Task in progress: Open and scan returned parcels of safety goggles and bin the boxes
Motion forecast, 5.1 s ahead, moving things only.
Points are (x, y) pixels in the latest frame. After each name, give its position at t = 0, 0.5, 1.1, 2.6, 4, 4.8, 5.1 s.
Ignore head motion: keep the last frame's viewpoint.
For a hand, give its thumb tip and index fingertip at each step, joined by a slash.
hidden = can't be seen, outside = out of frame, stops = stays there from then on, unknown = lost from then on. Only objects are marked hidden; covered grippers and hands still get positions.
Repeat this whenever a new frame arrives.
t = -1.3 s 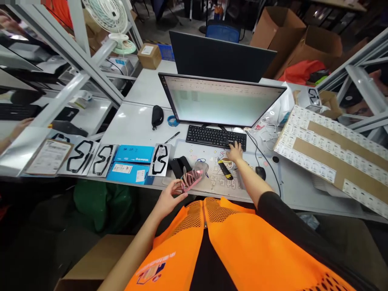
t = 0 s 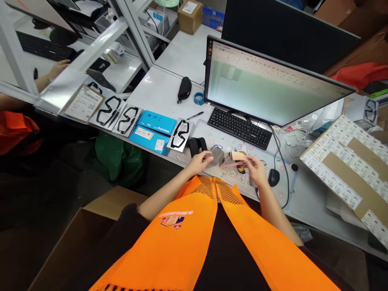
pink mirrored goggles: (234, 159) (249, 161) (238, 162) (225, 160) stops
gray cloth pouch: (217, 155) (214, 159) (201, 151) stops
left hand: (213, 157)/(213, 154) (224, 152)/(224, 150) (222, 165)/(224, 162) (221, 164)/(219, 156) (217, 160)/(217, 162) (215, 163)/(221, 157) (218, 165)/(224, 158)
right hand: (243, 159)/(243, 158) (260, 164)/(259, 163) (257, 160)/(254, 158) (231, 164)/(230, 162) (234, 161)/(235, 162) (234, 162)/(235, 160) (230, 165)/(231, 166)

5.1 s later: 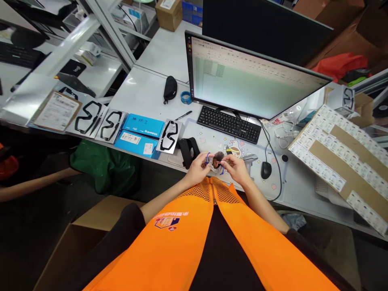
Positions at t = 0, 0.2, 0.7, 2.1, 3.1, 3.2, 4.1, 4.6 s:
pink mirrored goggles: (216, 160) (216, 160) (213, 161) (213, 169) (207, 150) (199, 148) (198, 151) (200, 155)
black zippered goggles case: (189, 150) (189, 150) (189, 150) (189, 150) (187, 152) (186, 152) (198, 157) (200, 163)
gray cloth pouch: (192, 151) (192, 151) (192, 151) (192, 151) (191, 153) (192, 155) (200, 168) (198, 170)
left hand: (209, 164)/(214, 157) (207, 159)/(211, 156) (196, 155)/(195, 159) (185, 183)/(187, 177) (190, 158)/(179, 150) (192, 159)/(179, 150) (192, 165)/(191, 158) (191, 167)/(191, 161)
right hand: (221, 163)/(222, 164) (223, 161)/(224, 160) (232, 166)/(230, 161) (242, 155)/(242, 157) (212, 141)/(213, 143) (205, 138)/(206, 139) (193, 157)/(197, 147) (199, 160)/(199, 148)

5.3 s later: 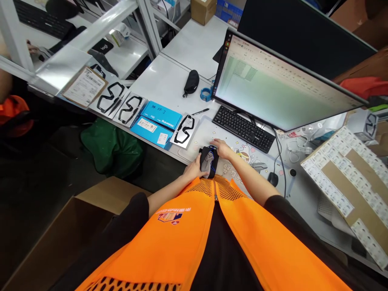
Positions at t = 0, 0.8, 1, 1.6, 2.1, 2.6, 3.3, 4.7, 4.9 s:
pink mirrored goggles: (214, 160) hidden hidden hidden (220, 158) (219, 158) (215, 150) hidden hidden
black zippered goggles case: (209, 162) (210, 157) (209, 160) (209, 159) (211, 159) (211, 155) (209, 151) (212, 160) (212, 168)
gray cloth pouch: (207, 164) (210, 157) (209, 160) (213, 167) (216, 174) (218, 170) (215, 164) hidden hidden
left hand: (208, 173)/(200, 152) (207, 173)/(201, 151) (207, 174)/(201, 152) (205, 153)/(206, 156) (206, 155)/(215, 153) (205, 146)/(217, 151) (198, 140)/(217, 150) (203, 160)/(217, 148) (207, 169)/(223, 158)
right hand: (219, 150)/(210, 143) (207, 172)/(207, 173) (216, 157)/(212, 153) (211, 168)/(201, 161) (224, 152)/(218, 139) (228, 153)/(222, 144) (218, 172)/(217, 148) (237, 151)/(235, 153) (231, 147)/(223, 143)

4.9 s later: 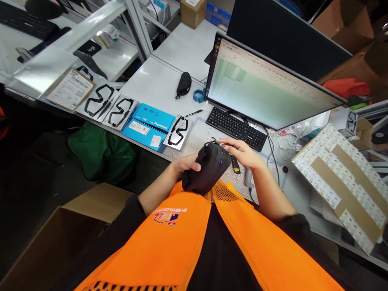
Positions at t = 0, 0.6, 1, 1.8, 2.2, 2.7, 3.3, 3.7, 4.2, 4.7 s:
left hand: (201, 170)/(217, 158) (201, 167)/(216, 162) (203, 170)/(219, 164) (198, 168)/(214, 160) (202, 167)/(213, 163) (203, 166)/(214, 160) (203, 160)/(213, 155) (203, 159)/(211, 153) (203, 170)/(213, 157) unknown
right hand: (224, 147)/(216, 143) (223, 144)/(222, 149) (223, 144)/(225, 146) (226, 150)/(231, 155) (223, 160)/(230, 160) (220, 157)/(218, 153) (220, 157)/(221, 153) (222, 149)/(226, 152) (225, 157)/(237, 157) (223, 159)/(237, 160)

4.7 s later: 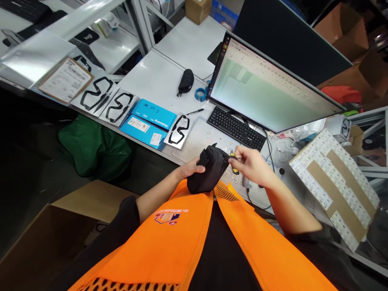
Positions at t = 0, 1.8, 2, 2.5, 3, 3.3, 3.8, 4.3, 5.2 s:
black zippered goggles case: (208, 169) hidden (205, 163) (223, 168) (212, 150) (160, 71) (160, 65) (160, 69) (160, 69)
right hand: (228, 162)/(242, 163) (241, 179)/(236, 175) (255, 168)/(252, 163) (229, 167)/(227, 157) (241, 162)/(233, 155) (239, 163)/(236, 163) (199, 163)/(203, 166) (187, 143)/(188, 141) (252, 176)/(253, 174)

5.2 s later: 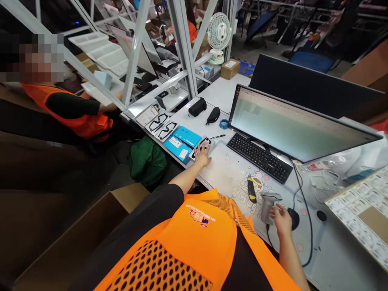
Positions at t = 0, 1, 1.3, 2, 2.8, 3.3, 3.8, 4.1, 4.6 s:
white and silver goggles box: (202, 148) (204, 148) (205, 148) (215, 161) (222, 166) (225, 164) (222, 164) (221, 162) (226, 168)
left hand: (211, 158)/(209, 145) (208, 158)/(204, 146) (209, 157)/(203, 144) (218, 171)/(213, 156) (220, 162)/(220, 162) (218, 159)/(224, 165) (224, 168)/(215, 154) (219, 162)/(213, 155) (225, 173)/(217, 155)
right hand: (272, 207)/(275, 205) (273, 208)/(276, 207) (275, 209)/(277, 207) (265, 207)/(272, 206) (263, 205)/(276, 204) stops

